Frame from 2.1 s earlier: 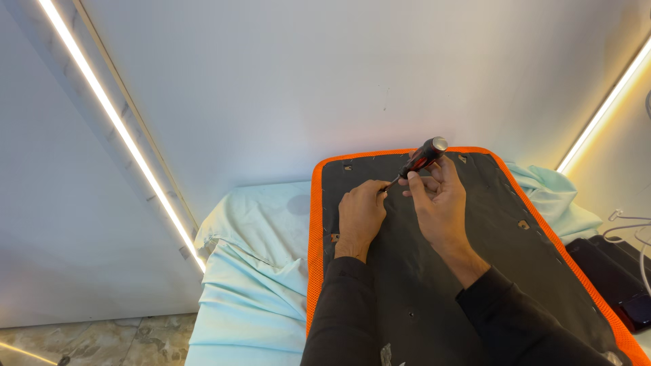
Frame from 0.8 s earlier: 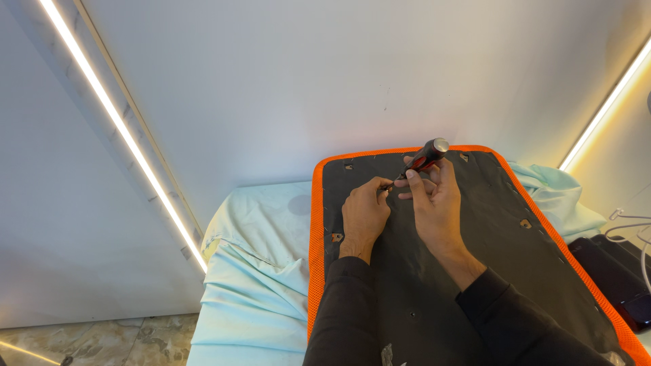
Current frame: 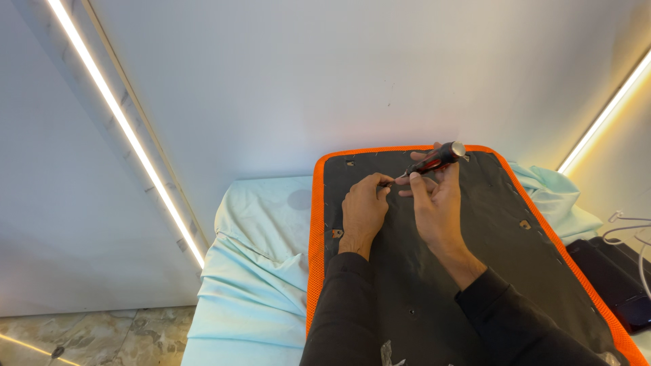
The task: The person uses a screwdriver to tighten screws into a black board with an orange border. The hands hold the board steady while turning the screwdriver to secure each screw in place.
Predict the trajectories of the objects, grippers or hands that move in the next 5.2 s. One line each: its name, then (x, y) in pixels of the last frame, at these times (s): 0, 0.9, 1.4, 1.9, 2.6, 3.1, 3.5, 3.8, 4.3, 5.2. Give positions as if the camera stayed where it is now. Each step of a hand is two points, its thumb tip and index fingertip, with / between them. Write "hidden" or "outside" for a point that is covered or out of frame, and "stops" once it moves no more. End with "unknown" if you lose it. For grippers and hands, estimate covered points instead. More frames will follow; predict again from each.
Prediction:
right hand: (416, 174)/(435, 143) (416, 174)/(436, 143) (415, 173)/(436, 144) (415, 173)/(435, 143) (420, 169)/(434, 154) (416, 173)/(425, 156) (409, 178)/(410, 170) (420, 174)/(417, 170) stops

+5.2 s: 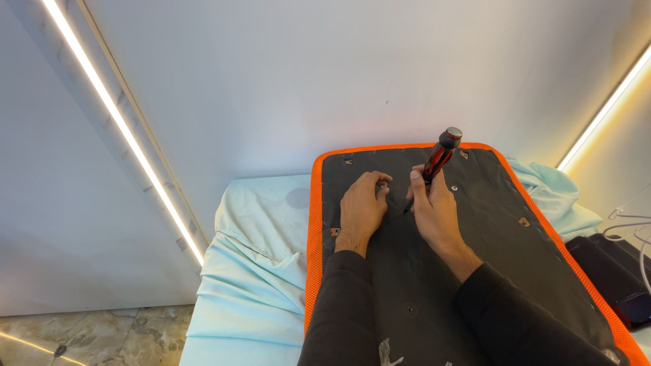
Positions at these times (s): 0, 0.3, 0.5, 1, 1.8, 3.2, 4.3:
right hand: (415, 172)/(414, 172) (416, 171)/(415, 170) (415, 172)/(412, 172) (414, 173)/(413, 169) (408, 174)/(423, 157) (416, 164)/(416, 150) (407, 171)/(419, 142)

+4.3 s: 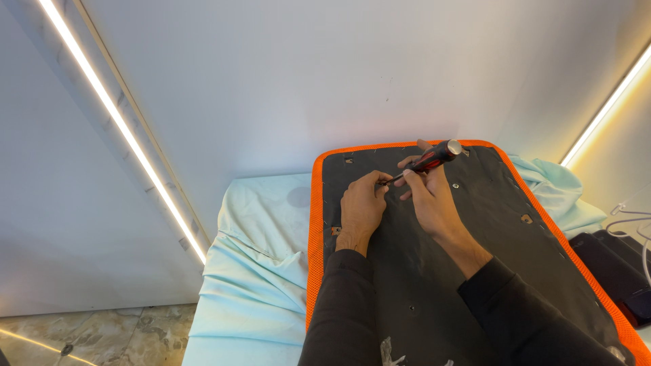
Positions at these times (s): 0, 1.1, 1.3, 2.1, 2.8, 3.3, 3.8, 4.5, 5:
red and black screwdriver: (425, 163) (412, 150) (415, 145) (407, 148) (410, 149) (411, 151) (412, 152) (442, 182) (409, 194)
right hand: (409, 170)/(420, 140) (399, 163)/(413, 132) (404, 158)/(409, 137) (397, 159)/(411, 131) (400, 160)/(412, 136) (398, 162)/(411, 142) (399, 163)/(412, 141) (430, 169)/(446, 162) (399, 200)/(415, 169)

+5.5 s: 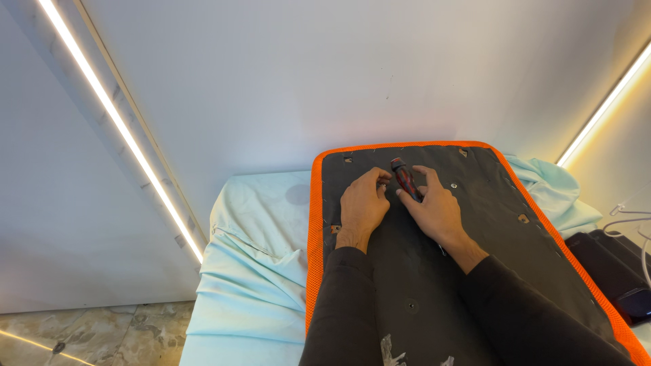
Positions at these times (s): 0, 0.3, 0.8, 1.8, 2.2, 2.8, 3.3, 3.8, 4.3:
red and black screwdriver: (410, 189) (447, 174) (445, 159) (423, 155) (421, 155) (424, 155) (420, 158) (444, 152) (413, 186)
right hand: (402, 192)/(419, 169) (451, 163)/(440, 175) (443, 155)/(443, 147) (414, 162)/(423, 139) (409, 166)/(417, 142) (414, 165)/(421, 142) (408, 167)/(418, 140) (426, 155)/(437, 146) (404, 192)/(424, 166)

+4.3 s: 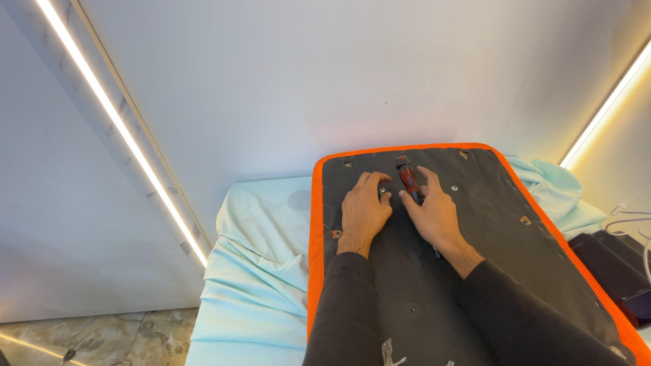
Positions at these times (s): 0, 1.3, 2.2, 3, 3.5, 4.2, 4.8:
red and black screwdriver: (413, 188) (403, 195) (402, 186) (396, 188) stops
right hand: (404, 194)/(424, 168) (396, 204)/(407, 177) (397, 189)/(401, 184) stops

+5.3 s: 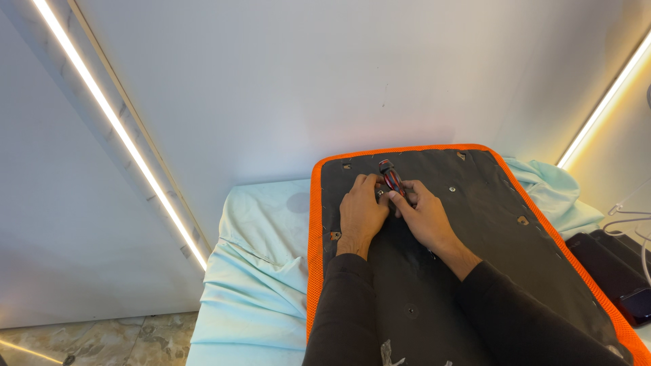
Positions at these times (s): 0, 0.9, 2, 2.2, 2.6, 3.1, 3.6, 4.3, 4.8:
red and black screwdriver: (397, 188) (433, 163) (422, 172) (420, 172) (419, 172) (417, 173) (406, 171) (412, 184) (441, 179)
right hand: (392, 194)/(398, 188) (426, 167)/(431, 162) (409, 173)/(410, 162) (407, 174)/(408, 162) (405, 174)/(410, 157) (400, 182)/(411, 154) (395, 183)/(402, 156) (391, 182)/(401, 159) (421, 174)/(429, 165)

